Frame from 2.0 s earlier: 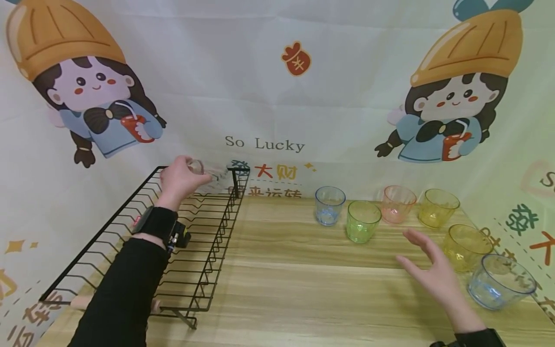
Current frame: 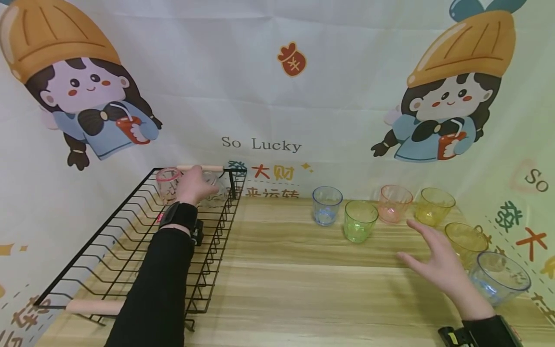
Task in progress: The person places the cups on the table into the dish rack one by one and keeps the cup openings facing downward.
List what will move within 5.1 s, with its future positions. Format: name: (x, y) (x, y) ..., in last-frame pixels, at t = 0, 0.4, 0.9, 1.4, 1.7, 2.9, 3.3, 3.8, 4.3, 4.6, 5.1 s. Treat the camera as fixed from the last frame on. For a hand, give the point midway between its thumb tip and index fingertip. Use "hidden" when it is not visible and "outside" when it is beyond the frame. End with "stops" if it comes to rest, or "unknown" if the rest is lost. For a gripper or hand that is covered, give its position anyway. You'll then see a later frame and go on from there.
left hand: (209, 178) (214, 178) (216, 177) (215, 176) (214, 174) (217, 174) (217, 177) (220, 181) (221, 183) stops
right hand: (387, 233) (385, 236) (387, 237) (389, 235) (391, 234) (398, 235) (406, 235) (422, 237) (443, 243) (451, 247) (456, 258)

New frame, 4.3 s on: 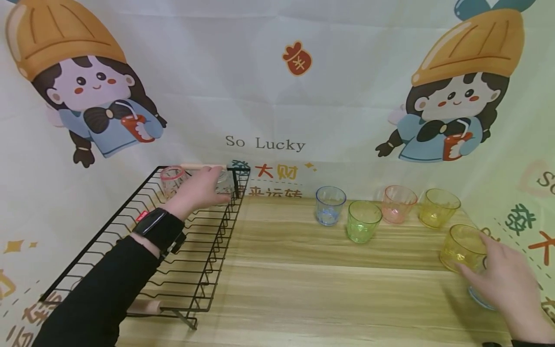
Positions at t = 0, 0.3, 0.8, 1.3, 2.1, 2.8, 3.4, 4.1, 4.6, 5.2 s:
tall blue glass cup: (480, 295) (480, 295) (480, 295) (488, 279) (498, 278) (486, 275) (456, 258) (424, 245) (409, 240) (393, 227)
left hand: (224, 181) (223, 182) (224, 184) (226, 189) (231, 190) (238, 193) (246, 191) (257, 192) (263, 194) (270, 193)
right hand: (449, 244) (456, 249) (461, 260) (461, 268) (465, 276) (453, 271) (426, 256) (397, 244) (383, 238) (373, 229)

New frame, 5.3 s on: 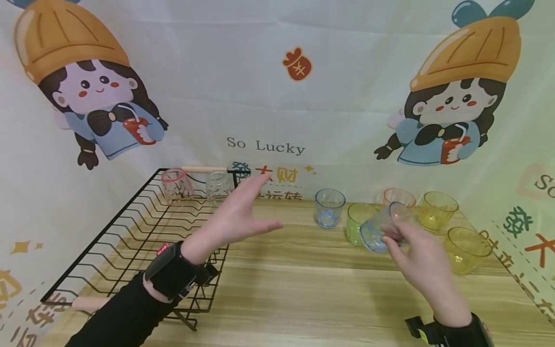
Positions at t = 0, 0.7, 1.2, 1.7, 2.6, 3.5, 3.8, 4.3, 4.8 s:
tall blue glass cup: (385, 227) (368, 217) (357, 210) (345, 211) (333, 212) (326, 214) (326, 214) (323, 215) (320, 216)
left hand: (270, 196) (276, 194) (280, 196) (287, 201) (297, 207) (304, 212) (303, 212) (302, 213) (299, 214)
right hand: (369, 229) (355, 222) (347, 217) (339, 217) (331, 222) (325, 227) stops

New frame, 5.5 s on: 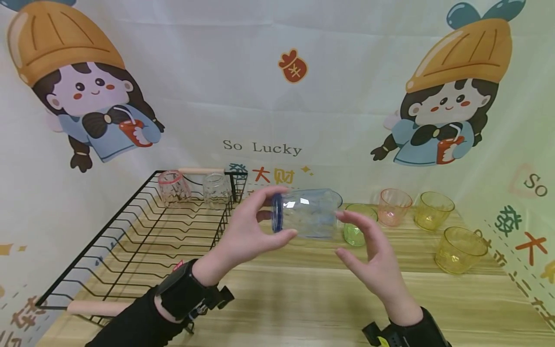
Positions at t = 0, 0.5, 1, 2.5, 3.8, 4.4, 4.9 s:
tall blue glass cup: (304, 213) (296, 212) (284, 210) (250, 199) (215, 195) (204, 195) (198, 197)
left hand: (285, 210) (276, 208) (267, 205) (236, 194) (206, 189) (195, 190) (191, 190)
right hand: (329, 227) (335, 229) (340, 232) (366, 238) (383, 241) (385, 242) (388, 242)

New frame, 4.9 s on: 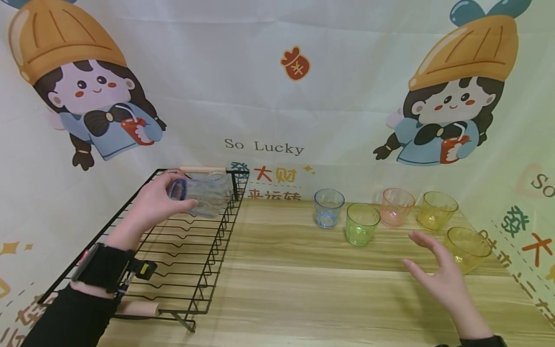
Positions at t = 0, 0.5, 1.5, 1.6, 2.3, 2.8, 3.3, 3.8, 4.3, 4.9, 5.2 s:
tall blue glass cup: (199, 196) (192, 200) (180, 205) (179, 206) (168, 206) stops
left hand: (192, 189) (187, 191) (179, 196) (178, 195) (171, 195) (164, 196) (164, 199) (166, 200) (167, 199) (166, 195) (166, 194)
right hand: (391, 241) (392, 243) (395, 244) (396, 244) (402, 240) (413, 231) (416, 230) (419, 229) (419, 228) (423, 227) (423, 227)

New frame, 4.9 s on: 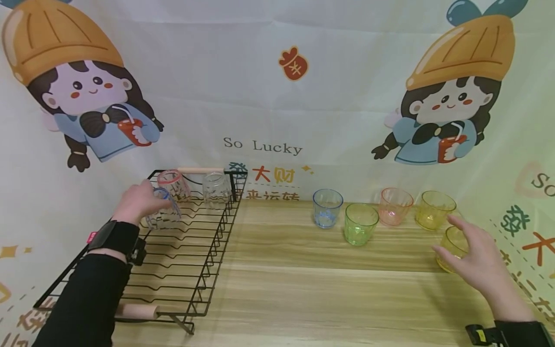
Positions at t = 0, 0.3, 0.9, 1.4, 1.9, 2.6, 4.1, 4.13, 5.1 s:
left hand: (164, 196) (164, 195) (172, 189) (176, 188) (180, 186) (188, 189) (197, 199) (197, 199) (211, 199)
right hand: (422, 226) (422, 226) (425, 230) (426, 231) (428, 230) (434, 231) (430, 243) (430, 243) (432, 248)

